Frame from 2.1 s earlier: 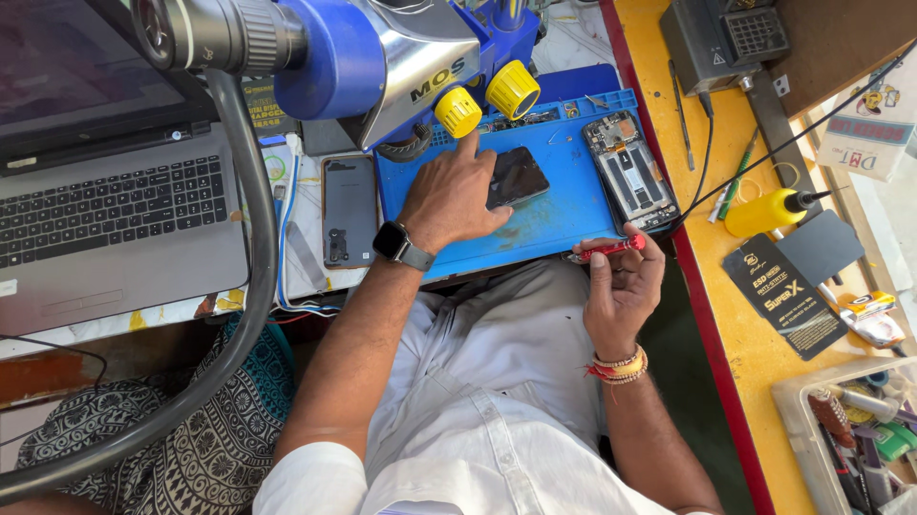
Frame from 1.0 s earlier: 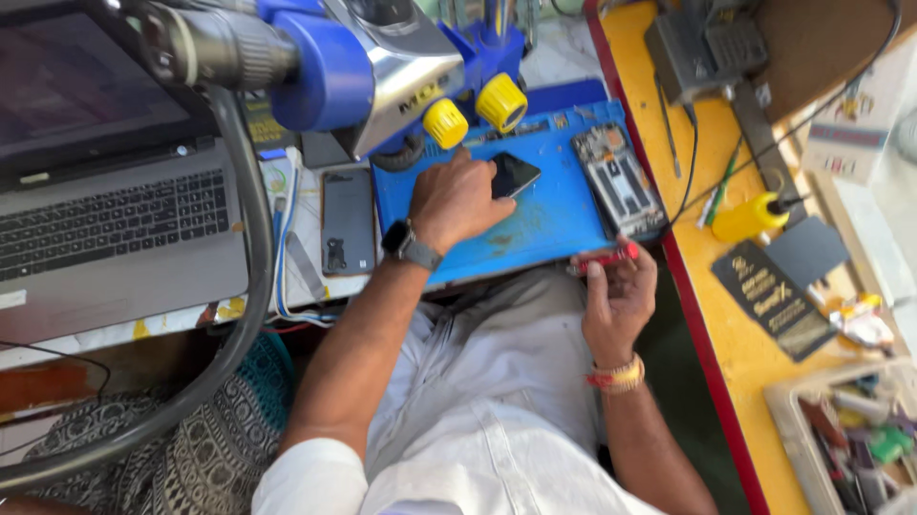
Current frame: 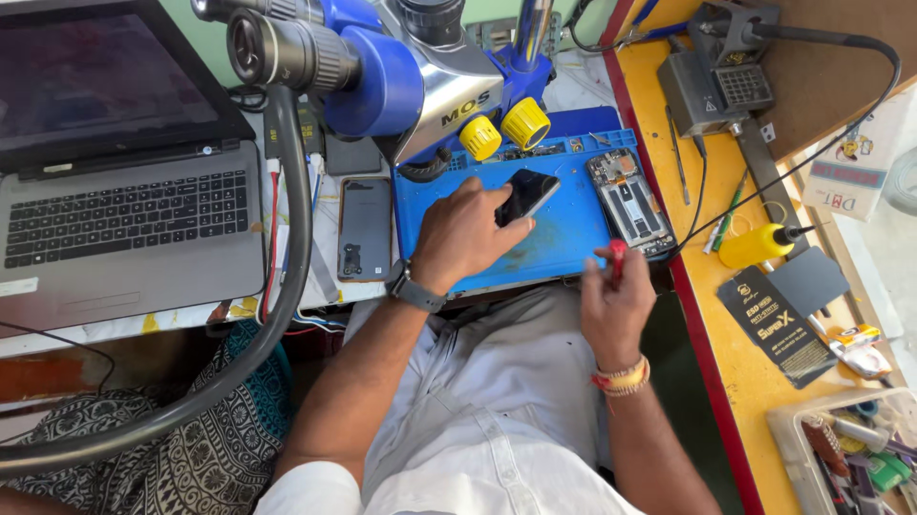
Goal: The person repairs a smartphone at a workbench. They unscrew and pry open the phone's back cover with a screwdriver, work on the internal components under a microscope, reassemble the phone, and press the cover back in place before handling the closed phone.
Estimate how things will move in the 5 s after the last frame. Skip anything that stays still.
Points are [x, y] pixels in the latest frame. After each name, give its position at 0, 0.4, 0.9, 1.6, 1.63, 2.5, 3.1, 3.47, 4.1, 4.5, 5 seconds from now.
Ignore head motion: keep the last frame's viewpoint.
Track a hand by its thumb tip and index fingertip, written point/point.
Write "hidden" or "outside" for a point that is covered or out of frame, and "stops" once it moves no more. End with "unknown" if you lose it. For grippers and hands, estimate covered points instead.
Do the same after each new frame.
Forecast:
smartphone with black screen and exposed silver back: [516, 200] [464, 255] [401, 340] [390, 358] [390, 358] [372, 361] [370, 365] [374, 358] [383, 357] [398, 336] [416, 317]
small red screwdriver: [616, 262] [539, 219] [495, 184] [494, 222] [485, 224] [418, 302] [479, 267] [498, 268] [466, 292] [458, 249] [450, 233]
left hand: [528, 225]/[505, 194] [460, 283]/[457, 247] [372, 336]/[421, 316] [358, 354]/[407, 332] [357, 355]/[406, 333] [339, 362]/[388, 335] [338, 365]/[386, 336] [341, 358]/[393, 333] [351, 354]/[401, 332] [357, 327]/[414, 307] [374, 306]/[429, 288]
right hand: [593, 261]/[600, 255] [540, 227]/[551, 216] [497, 193]/[510, 164] [495, 224]/[515, 194] [489, 226]/[507, 195] [427, 290]/[395, 265] [484, 263]/[448, 229] [504, 258]/[461, 228] [474, 280]/[433, 255] [462, 242]/[428, 211] [464, 225]/[427, 189]

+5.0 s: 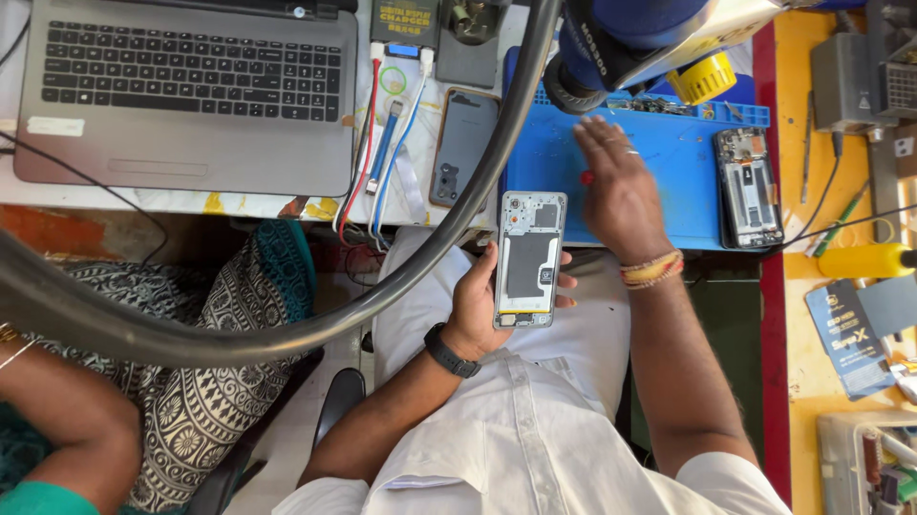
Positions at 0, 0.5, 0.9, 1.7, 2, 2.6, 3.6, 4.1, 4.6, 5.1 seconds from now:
smartphone with black screen and exposed silver back: [529, 259] [538, 253] [554, 252] [579, 272] [579, 271] [581, 271] [581, 267] [580, 261] [581, 258] [581, 270]
small red screwdriver: [587, 179] [664, 215] [682, 203] [651, 209] [645, 204] [641, 202] [633, 202] [628, 188] [635, 179] [639, 195]
left hand: [486, 238]/[548, 232] [498, 235]/[552, 226] [512, 234]/[571, 226] [579, 273]/[594, 255] [579, 271]/[595, 253] [581, 271]/[595, 254] [582, 268]/[595, 251] [588, 250]/[596, 237] [586, 253]/[590, 237] [581, 269]/[597, 249]
right hand: [603, 174]/[579, 124] [641, 199]/[649, 200] [669, 208]/[670, 184] [641, 204]/[679, 174] [637, 201]/[666, 171] [621, 198]/[648, 170] [633, 189]/[634, 164] [636, 175]/[644, 151] [633, 188]/[648, 149] [630, 198]/[656, 155]

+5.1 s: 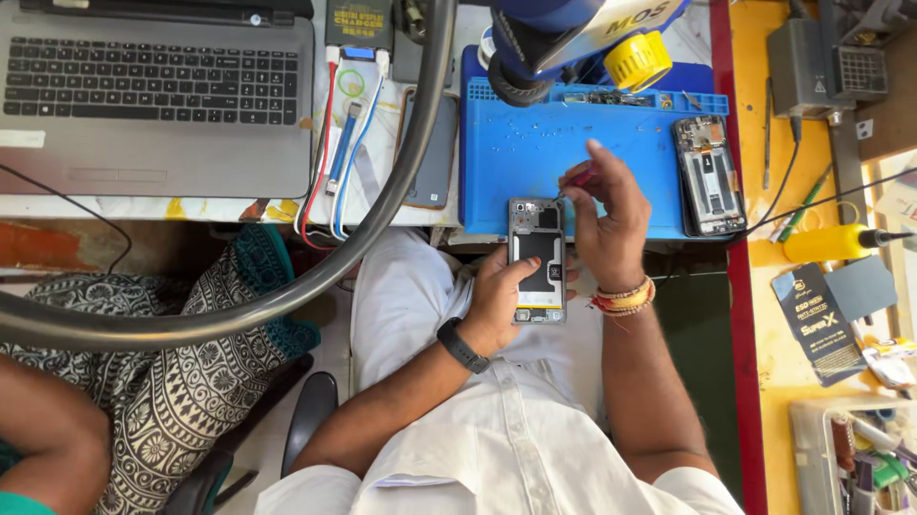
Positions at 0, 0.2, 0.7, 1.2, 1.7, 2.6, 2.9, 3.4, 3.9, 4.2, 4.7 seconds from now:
smartphone with black screen and exposed silver back: [537, 260] [537, 259] [515, 232] [518, 164] [524, 187] [449, 227] [452, 325] [442, 311] [436, 311] [452, 296] [475, 324]
small red screwdriver: [580, 180] [590, 177] [623, 151] [622, 162] [629, 167] [534, 204] [521, 132] [494, 164] [593, 136] [603, 126] [616, 166]
left hand: [536, 260]/[553, 239] [535, 260]/[552, 242] [514, 241]/[528, 220] [514, 195]/[515, 146] [513, 213]/[517, 176] [435, 251]/[446, 235] [442, 332]/[460, 327] [437, 320]/[456, 305] [415, 295]/[449, 307] [408, 288]/[470, 278] [443, 324]/[486, 299]
right hand: [574, 184]/[591, 139] [585, 182]/[609, 140] [608, 164]/[625, 129] [614, 178]/[620, 152] [618, 182]/[626, 157] [524, 198]/[526, 183] [525, 133]/[529, 126] [512, 168]/[521, 114] [589, 142]/[609, 119] [614, 154]/[617, 121] [520, 308]/[516, 286]

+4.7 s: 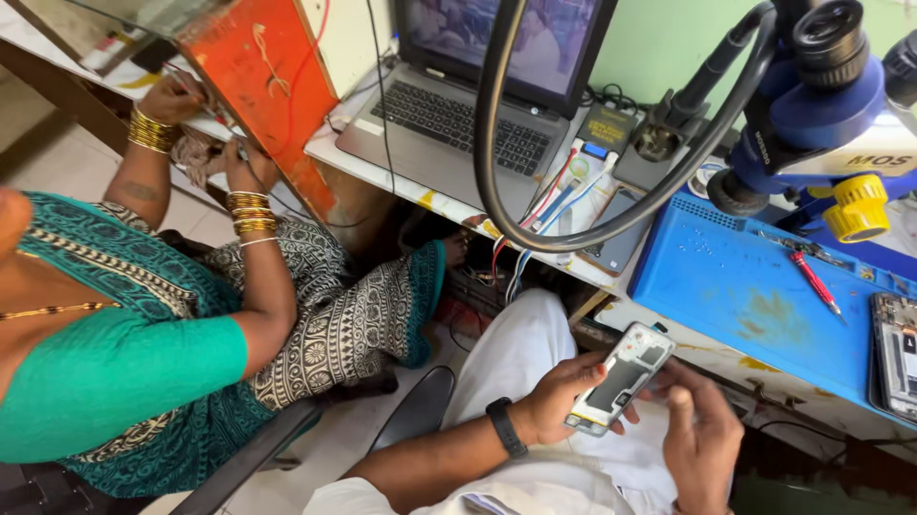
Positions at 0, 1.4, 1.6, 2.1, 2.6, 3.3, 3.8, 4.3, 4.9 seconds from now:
smartphone with black screen and exposed silver back: [619, 379] [570, 343] [568, 345] [577, 381] [621, 412] [582, 380] [578, 384] [580, 391] [584, 407]
left hand: [593, 362]/[634, 366] [524, 327]/[589, 326] [524, 329]/[587, 328] [564, 389]/[597, 362] [605, 434]/[621, 422] [598, 377]/[581, 345] [608, 386]/[584, 360] [613, 397]/[586, 366] [592, 381]/[592, 376]
right hand: [673, 381]/[672, 364] [617, 448]/[638, 421] [683, 429]/[771, 458] [630, 443]/[653, 394] [655, 460]/[668, 438] [642, 452]/[630, 441] [610, 448]/[609, 444] [610, 454]/[606, 444] [611, 460]/[608, 457]

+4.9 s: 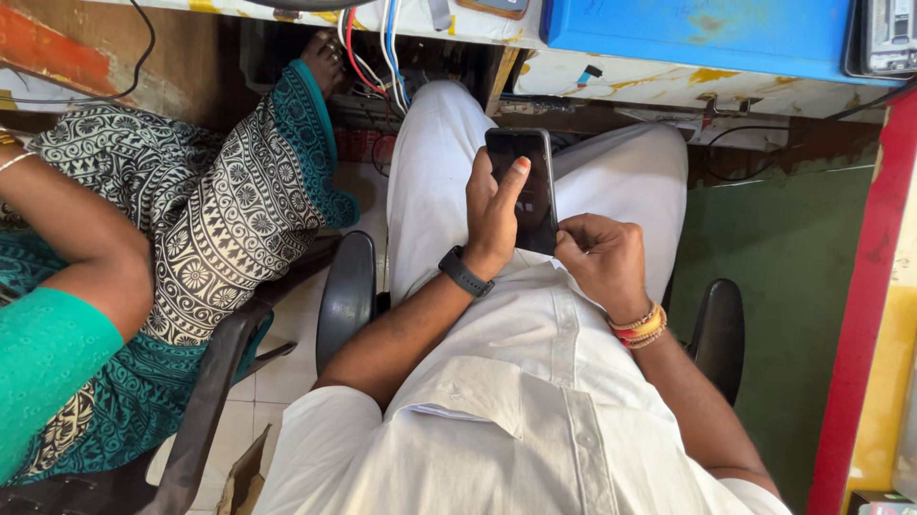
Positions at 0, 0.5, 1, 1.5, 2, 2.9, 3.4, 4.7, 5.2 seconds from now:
smartphone with black screen and exposed silver back: [523, 192] [533, 204] [547, 209] [553, 207] [558, 209] [555, 223] [557, 229] [518, 197] [523, 201]
left hand: [523, 159]/[523, 153] [539, 172]/[535, 161] [561, 182]/[551, 166] [566, 192]/[553, 164] [578, 207]/[559, 177] [585, 239]/[566, 194] [584, 252]/[568, 189] [542, 188]/[515, 161] [551, 195]/[527, 169]
right hand: [564, 234]/[561, 232] [565, 230]/[563, 234] [574, 215]/[571, 230] [586, 206]/[587, 184] [598, 195]/[592, 194] [603, 215]/[599, 209] [604, 233]/[599, 231] [556, 230]/[552, 221] [557, 233]/[555, 225]

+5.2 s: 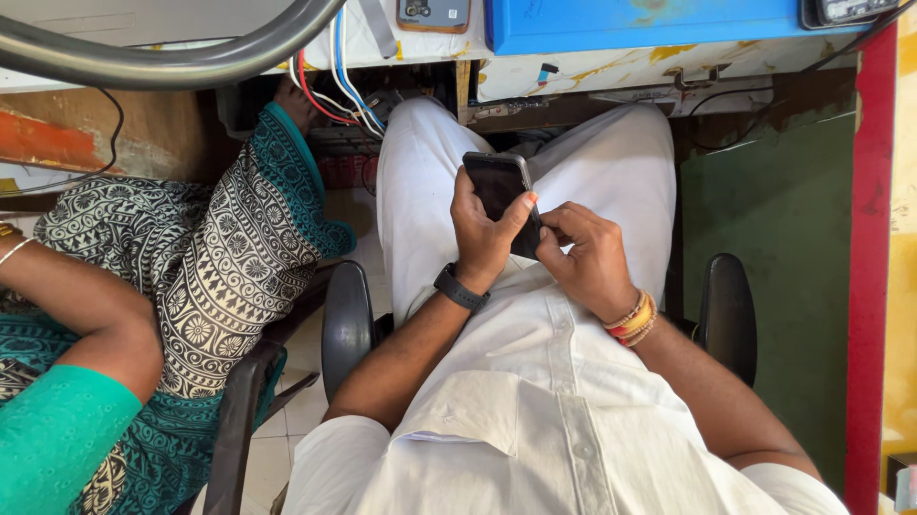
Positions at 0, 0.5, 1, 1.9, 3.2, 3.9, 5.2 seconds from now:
smartphone with black screen and exposed silver back: [504, 206] [510, 206] [532, 217] [539, 222] [556, 262] [563, 274] [553, 267]
left hand: [531, 196]/[504, 173] [540, 207]/[508, 174] [565, 229]/[533, 184] [574, 238]/[545, 196] [571, 290]/[560, 235] [586, 303]/[553, 254] [541, 221]/[520, 227]
right hand: [544, 232]/[540, 225] [546, 234]/[540, 226] [568, 207]/[563, 203] [583, 208]/[574, 210] [595, 284]/[586, 269] [592, 280]/[590, 286] [610, 307]/[597, 290]

